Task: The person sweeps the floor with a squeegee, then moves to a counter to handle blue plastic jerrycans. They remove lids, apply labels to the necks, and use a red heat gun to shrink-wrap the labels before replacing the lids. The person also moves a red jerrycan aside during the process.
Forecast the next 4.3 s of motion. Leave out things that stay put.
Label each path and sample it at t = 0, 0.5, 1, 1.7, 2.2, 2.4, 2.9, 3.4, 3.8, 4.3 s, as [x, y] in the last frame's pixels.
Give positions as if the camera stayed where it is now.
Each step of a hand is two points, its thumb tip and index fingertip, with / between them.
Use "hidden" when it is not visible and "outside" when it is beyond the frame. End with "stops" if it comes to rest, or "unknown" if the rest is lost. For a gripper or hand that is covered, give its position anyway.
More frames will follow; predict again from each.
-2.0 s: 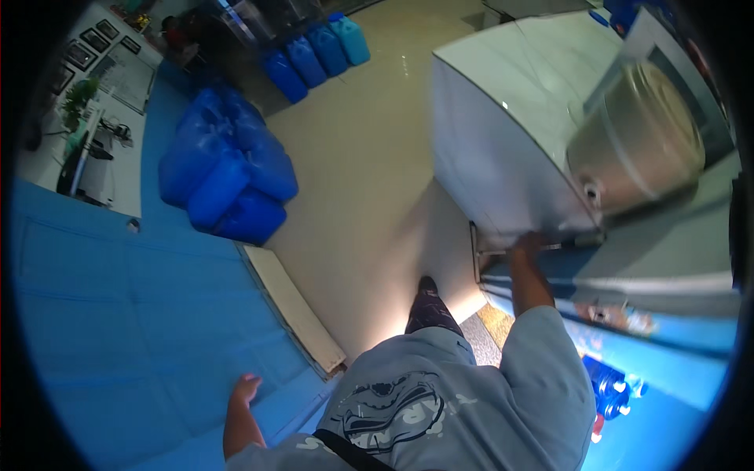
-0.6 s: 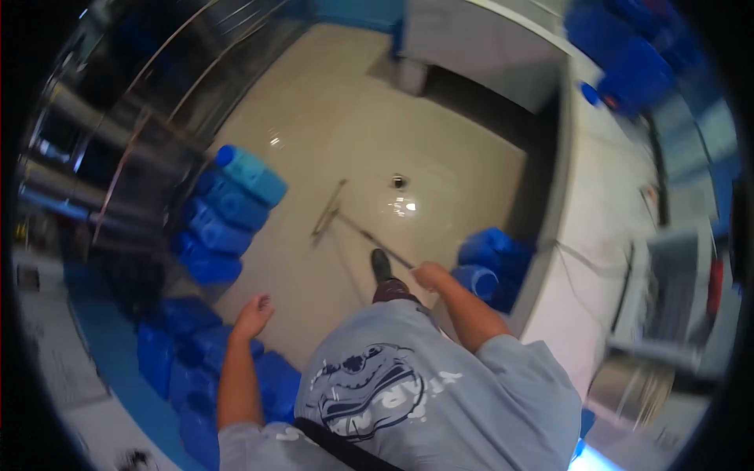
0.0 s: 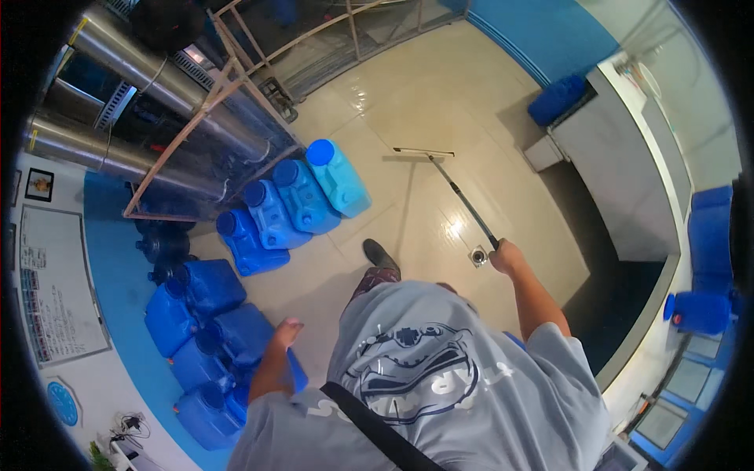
long-handled floor squeegee: [455, 188] [348, 92] [360, 90] [382, 53] [460, 152] [471, 195] [399, 185] [437, 245] [477, 278] [482, 284]
left hand: [302, 323]/[297, 324] [298, 272]/[293, 266] [338, 315]/[332, 315] [329, 281]/[321, 278] [302, 255]/[297, 252] [289, 256]/[284, 251] [287, 286]/[283, 279] [303, 299]/[298, 291] [305, 282]/[303, 274] [303, 286]/[301, 276]
right hand: [495, 254]/[500, 247] [392, 117]/[391, 112] [409, 110]/[400, 104] [411, 76]/[409, 73] [523, 195]/[515, 184] [527, 241]/[521, 233] [457, 230]/[448, 223] [495, 305]/[488, 297] [523, 335]/[517, 326] [528, 339]/[523, 332]

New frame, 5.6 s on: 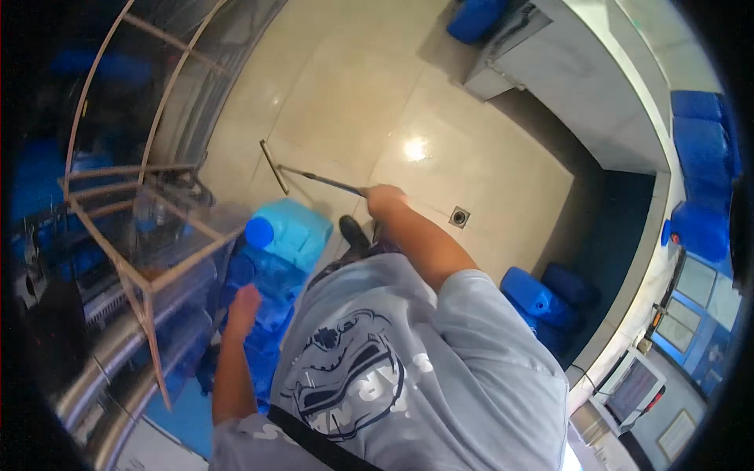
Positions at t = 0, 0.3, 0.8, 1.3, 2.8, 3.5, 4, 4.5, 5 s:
long-handled floor squeegee: [310, 175] [481, 165] [295, 121] [389, 12] [404, 7] [447, 254] [482, 200] [537, 151] [551, 224]
left hand: [261, 300]/[256, 292] [273, 312]/[267, 304] [275, 270]/[271, 263] [245, 211]/[241, 207] outside outside outside [469, 30]/[470, 30] [444, 20]/[442, 18]
right hand: [381, 206]/[372, 196] [537, 224]/[527, 211] [378, 135]/[366, 132] [443, 49]/[436, 48] [386, 58]/[390, 57] [402, 303]/[407, 298] [434, 251]/[441, 248] [509, 205]/[510, 197] [513, 260]/[515, 256]

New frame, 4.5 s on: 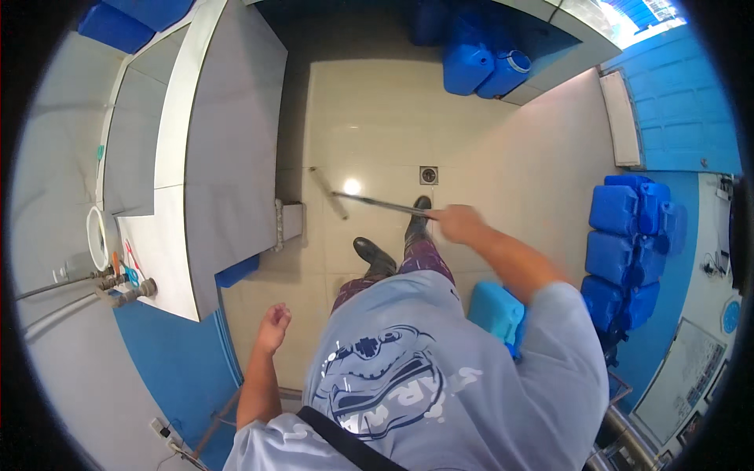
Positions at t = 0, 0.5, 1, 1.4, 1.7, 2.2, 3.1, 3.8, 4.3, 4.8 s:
long-handled floor squeegee: [366, 200] [418, 113] [352, 126] [369, 76] [401, 109] [442, 76] [510, 178] [503, 277] [585, 137] [577, 234]
left hand: [288, 315]/[283, 307] [298, 341]/[292, 335] [195, 126]/[178, 105] [197, 118]/[178, 99] [199, 119]/[180, 99] [196, 122]/[178, 101] [205, 111]/[186, 89] [402, 84]/[402, 59] [464, 48]/[456, 35] [469, 51]/[456, 44]
right hand: [444, 223]/[431, 215] [480, 161]/[472, 153] [432, 156]/[418, 149] [429, 108]/[424, 106] [470, 152]/[461, 144] [476, 117]/[475, 113] [521, 259]/[518, 261] [485, 348]/[478, 348] [575, 177]/[568, 181] [570, 276]/[564, 278]

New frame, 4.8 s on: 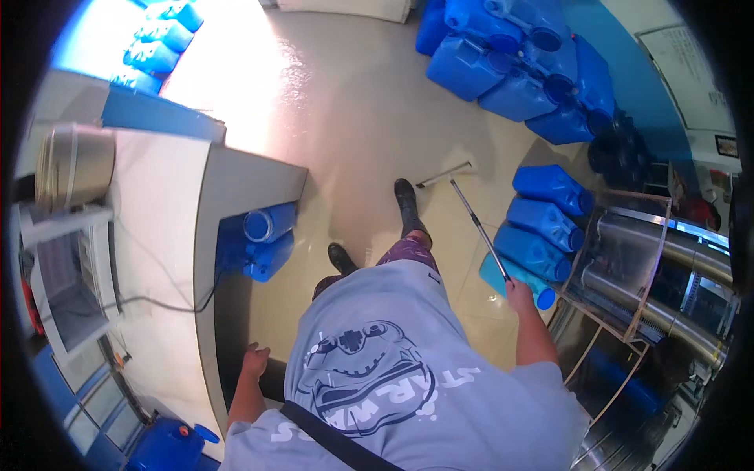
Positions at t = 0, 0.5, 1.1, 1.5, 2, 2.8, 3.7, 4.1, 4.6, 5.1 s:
long-handled floor squeegee: [475, 219] [436, 76] [363, 33] [375, 31] [255, 2] [279, 29] [203, 24] [195, 79] hidden hidden
left hand: [266, 349]/[256, 343] [302, 273]/[286, 263] [301, 269]/[289, 272] [310, 281]/[302, 290] [342, 134]/[336, 154] [465, 89]/[466, 99] [418, 66]/[422, 86] [429, 88]/[437, 108] [470, 214]/[477, 227] [395, 352]/[401, 357]
right hand: [509, 280]/[508, 277] [484, 117]/[483, 120] [411, 55]/[412, 58] [441, 39]/[435, 37] outside outside outside [151, 76]/[148, 81] [179, 296]/[189, 313] [153, 425]/[152, 428]

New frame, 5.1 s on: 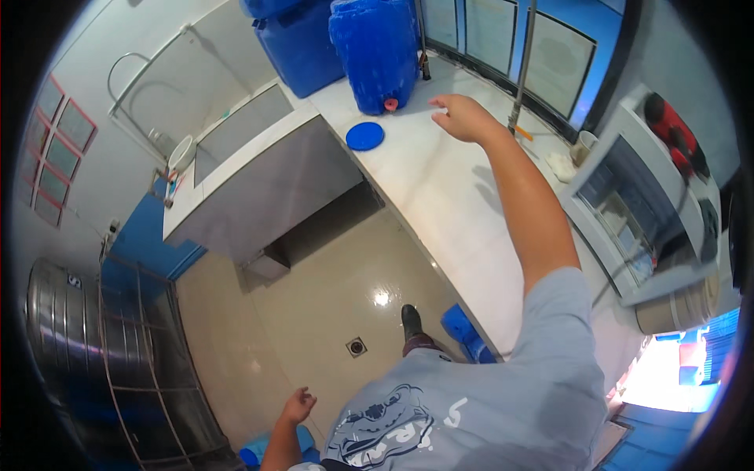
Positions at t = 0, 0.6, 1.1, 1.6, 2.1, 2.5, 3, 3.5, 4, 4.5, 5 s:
round blue jerrycan lid: [365, 137] [365, 137] [365, 137] [413, 170] [460, 210] [460, 212] [459, 214] [396, 104] outside [361, 1] [362, 5]
orange valve lever: [424, 61] [432, 58] [432, 67] [432, 76] stops
left hand: [315, 398]/[304, 388] [264, 305]/[260, 300] [299, 151]/[308, 144] [385, 183]/[405, 169] [392, 105]/[403, 112] [392, 101]/[396, 107] [409, 130]/[409, 142] [378, 96]/[386, 80] [365, 3]/outside [371, 1]/outside [346, 53]/[347, 44]
right hand: [438, 117]/[434, 104] [430, 65]/[435, 66] [440, 93]/[442, 81] [420, 179]/[426, 169] [439, 226]/[450, 214] [438, 226]/[451, 215] [442, 225]/[464, 211] [394, 160]/[416, 130] [462, 191]/[482, 178] [599, 207]/[602, 207] [615, 203]/[620, 206]

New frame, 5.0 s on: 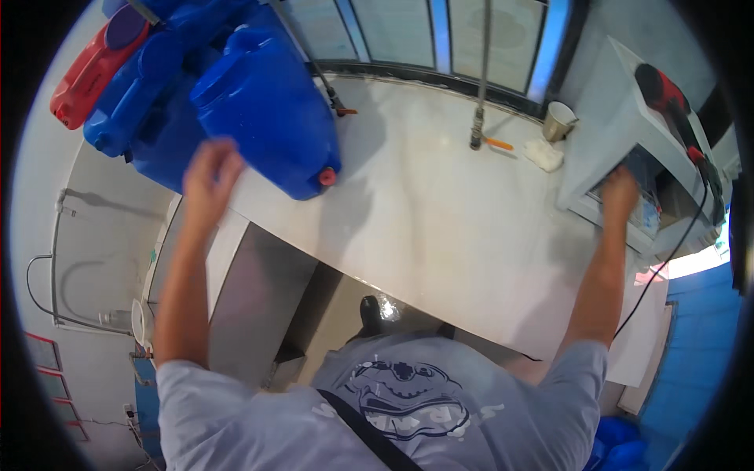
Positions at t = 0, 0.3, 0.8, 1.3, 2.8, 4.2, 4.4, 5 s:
printed shrink-wrap seal band: hidden [514, 224] [302, 211] [269, 243] [228, 84] [232, 79] [212, 85] [220, 93]
red and black heat gun: [668, 100] [668, 100] [668, 100] [668, 100] [668, 100] hidden [505, 200] [357, 176]
left hand: [237, 162]/[231, 148] [327, 242]/[340, 241] [307, 218]/[319, 217] [222, 254]/[268, 207] [219, 95]/[198, 66] [225, 88]/[259, 30] [208, 97]/[243, 37] [210, 96]/[250, 32]
right hand: [611, 173]/[615, 170] [520, 224]/[522, 223] [306, 217]/[317, 215] [279, 225]/[297, 224] [240, 99]/[261, 41] [714, 268]/[713, 216] [426, 320]/[462, 260] [304, 255]/[316, 218]

